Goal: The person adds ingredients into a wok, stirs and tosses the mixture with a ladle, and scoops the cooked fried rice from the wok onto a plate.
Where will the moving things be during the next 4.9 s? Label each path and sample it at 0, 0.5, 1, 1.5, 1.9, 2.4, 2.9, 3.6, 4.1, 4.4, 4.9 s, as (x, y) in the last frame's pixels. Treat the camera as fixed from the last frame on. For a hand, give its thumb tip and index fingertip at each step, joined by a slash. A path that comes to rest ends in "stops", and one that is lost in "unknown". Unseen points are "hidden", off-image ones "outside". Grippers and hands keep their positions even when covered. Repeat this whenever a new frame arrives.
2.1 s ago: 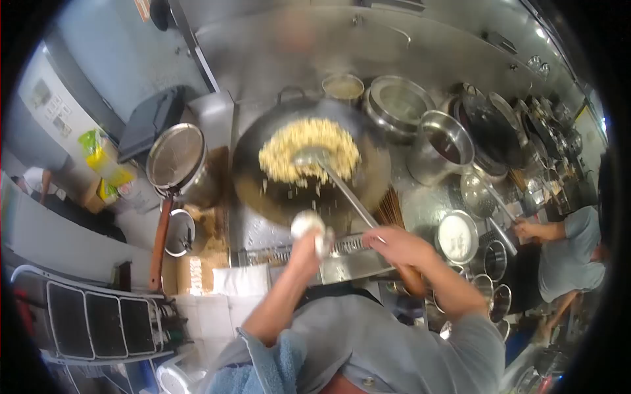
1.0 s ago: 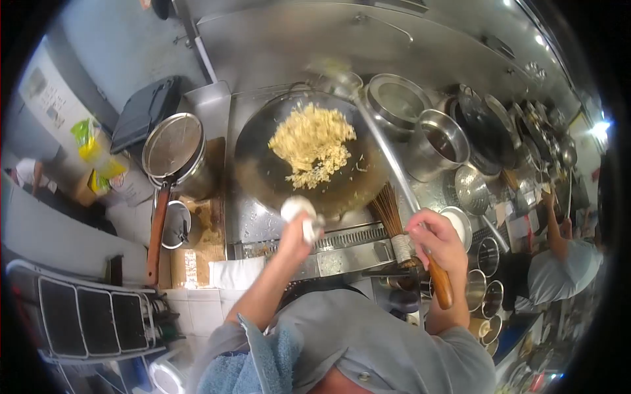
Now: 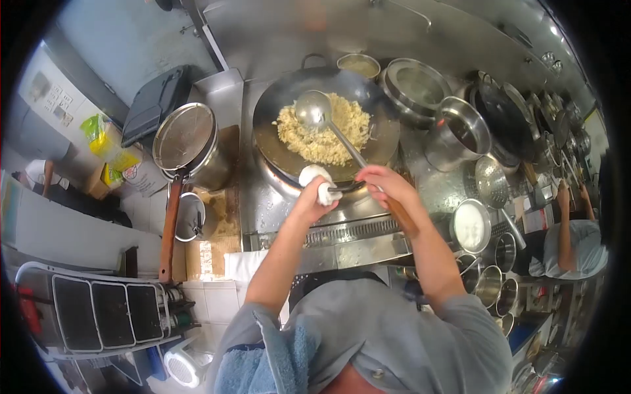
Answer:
large black wok: (326, 126) (330, 123) (339, 153) (340, 145) (344, 148) (339, 160) (337, 149) (331, 154) (332, 152) (331, 145) (326, 152)
long steel ladle with wooden handle: (357, 158) (388, 174) (383, 182) (384, 200) (405, 206) (389, 185) (384, 178) (391, 179) (382, 187) (408, 233) (397, 212)
folded white cloth: (319, 183) (323, 180) (330, 230) (324, 200) (317, 218) (326, 238) (329, 221) (326, 222) (326, 227) (314, 211) (303, 215)
left hand: (325, 181)/(329, 182) (330, 176)/(331, 175) (340, 215)/(341, 211) (326, 206)/(328, 200) (323, 213)/(327, 207) (333, 221)/(336, 219) (338, 219)/(340, 212) (335, 217)/(335, 209) (335, 222)/(334, 212) (323, 207)/(326, 202) (308, 220)/(312, 218)
right hand: (369, 181)/(363, 185) (415, 215)/(410, 215) (399, 221)/(390, 221) (401, 237)/(398, 239) (414, 222)/(411, 226) (403, 221)/(399, 221) (401, 216)/(398, 218) (410, 221)/(407, 220) (401, 229)/(399, 227) (429, 272)/(426, 272) (390, 284)/(408, 251)

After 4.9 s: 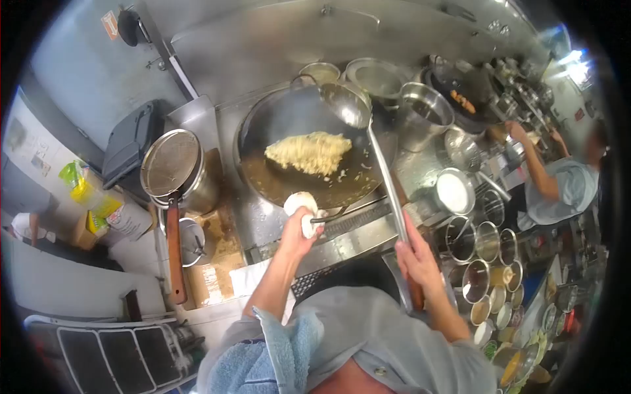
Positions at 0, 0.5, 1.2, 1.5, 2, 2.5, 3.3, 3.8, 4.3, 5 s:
large black wok: (312, 148) (324, 149) (340, 157) (340, 156) (360, 212) (405, 367) outside outside (416, 356) (420, 378)
long steel ladle with wooden handle: (387, 183) (364, 217) (399, 181) (392, 187) (391, 291) outside outside outside outside outside
folded white cloth: (303, 210) (292, 209) (328, 225) (329, 224) (298, 266) (333, 371) outside outside (349, 363) (357, 383)
left hand: (308, 213)/(312, 211) (301, 217)/(302, 206) (334, 228)/(337, 227) (339, 225)/(341, 221) (301, 275)/(311, 268) (326, 377)/(336, 373) outside outside (346, 369)/(353, 362) (352, 389)/(357, 385)
right hand: (400, 247)/(406, 215) (380, 226)/(373, 224) (405, 178)/(408, 183) (402, 191)/(399, 191) (389, 313)/(389, 286) outside outside outside outside outside

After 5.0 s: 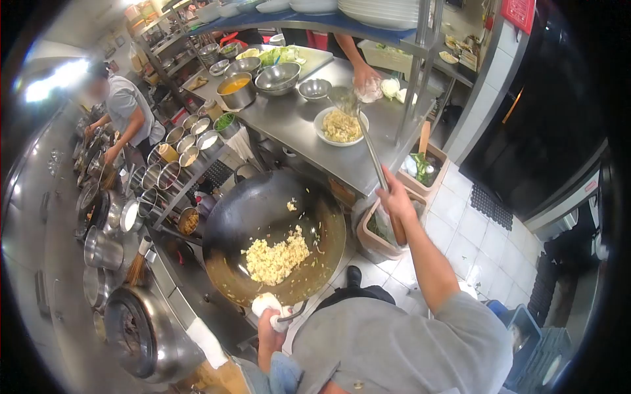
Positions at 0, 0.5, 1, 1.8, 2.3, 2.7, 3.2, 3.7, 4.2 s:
large black wok: (274, 238) (274, 251) (221, 194) (242, 238) (261, 278) (279, 277) (273, 256) (257, 296) (258, 298)
long steel ladle with wooden handle: (376, 163) (336, 256) (298, 234) (332, 259) (295, 310) (353, 290) (367, 197) (359, 189) (372, 196)
folded white cloth: (270, 308) (272, 322) (238, 244) (250, 308) (261, 321) (274, 333) (262, 325) (261, 346) (261, 350)
left hand: (275, 312)/(275, 305) (276, 326)/(277, 317) (239, 249)/(246, 244) (259, 316)/(262, 302) (267, 321)/(268, 317) (278, 334)/(279, 330) (266, 328)/(267, 321) (265, 346)/(265, 342) (264, 350)/(264, 344)
right hand: (380, 194)/(385, 169) (384, 268)/(354, 256) (328, 293)/(324, 249) (357, 310)/(354, 274) (311, 314)/(309, 310) (384, 307)/(373, 294) (369, 219)/(376, 193) (363, 217)/(368, 192) (370, 220)/(379, 194)

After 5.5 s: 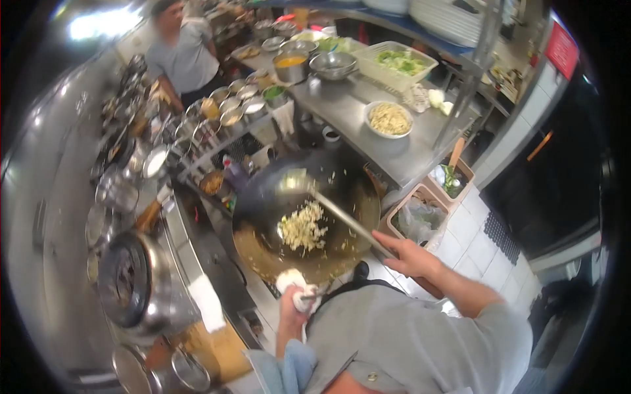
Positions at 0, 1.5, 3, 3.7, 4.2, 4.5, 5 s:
large black wok: (307, 217) (307, 239) (296, 198) (306, 97) (301, 84) (299, 83) (304, 83)
long steel ladle with wooden handle: (360, 230) (343, 262) (424, 149) (341, 114) (349, 103) (357, 109) (372, 120)
folded white cloth: (295, 287) (296, 276) (290, 257) (296, 162) (287, 137) (290, 135) (291, 134)
left hand: (298, 282)/(300, 279) (301, 275)/(304, 273) (294, 257)/(294, 252) (302, 166)/(306, 160) (293, 141)/(298, 137) stops
right hand: (391, 259)/(377, 228) (356, 260)/(356, 261) (427, 179)/(432, 157) (370, 141)/(363, 122) (383, 130)/(375, 113) (393, 134)/(383, 118) (419, 140)/(409, 126)

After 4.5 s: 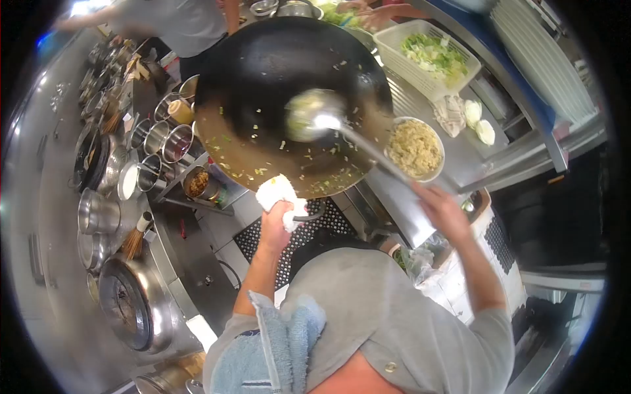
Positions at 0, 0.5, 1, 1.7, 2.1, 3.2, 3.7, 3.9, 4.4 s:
large black wok: (294, 108) (303, 109) (323, 99) (326, 91) (330, 93) (323, 105) (310, 107) (305, 108) (300, 108)
long steel ladle with wooden handle: (380, 158) (398, 174) (397, 161) (450, 186) (441, 171) (451, 192) (453, 198) (455, 207) (453, 210)
folded white cloth: (280, 197) (282, 198) (296, 187) (311, 177) (314, 180) (310, 189) (300, 191) (297, 192) (290, 191)
left hand: (288, 204)/(296, 196) (289, 204)/(298, 198) (304, 194)/(311, 187) (318, 183)/(324, 177) (322, 185)/(327, 181) (320, 193)/(326, 187) (310, 195)/(315, 185) (306, 194)/(313, 187) (299, 193)/(306, 189)
right hand: (423, 205)/(415, 184) (452, 216)/(446, 199) (440, 208)/(435, 189) (477, 235)/(477, 218) (462, 215)/(463, 197) (460, 247)/(461, 228) (469, 256)/(468, 240) (473, 257)/(469, 241) (475, 258)/(471, 244)

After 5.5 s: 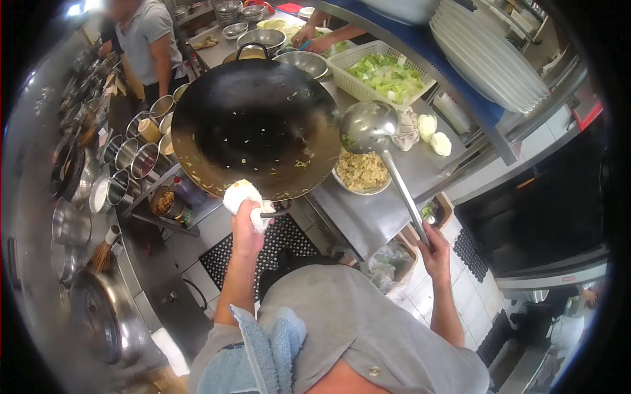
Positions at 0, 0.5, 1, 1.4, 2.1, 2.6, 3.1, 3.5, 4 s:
large black wok: (256, 129) (260, 131) (260, 134) (257, 144) (140, 268) (110, 320) (90, 315) stops
long steel ladle with wooden handle: (399, 184) (420, 187) (405, 186) (385, 178) (164, 238) (95, 260) (45, 266) (60, 286) (57, 287)
folded white cloth: (246, 201) (254, 208) (258, 208) (240, 219) (149, 334) (123, 353) (95, 325) (104, 318) hidden
left hand: (252, 201)/(258, 196) (261, 207)/(266, 201) (264, 207)/(271, 204) (243, 221)/(246, 214) (150, 332)/(152, 324) (123, 349)/(122, 347) (94, 322)/(94, 321) (102, 321)/(104, 321) (161, 314)/(166, 311)
right hand: (422, 243)/(425, 221) (444, 239)/(445, 218) (436, 233)/(434, 214) (405, 237)/(407, 212) (192, 245)/(180, 243) (108, 256)/(103, 261) (51, 265)/(51, 265) (63, 277)/(63, 277) (62, 279)/(62, 275)

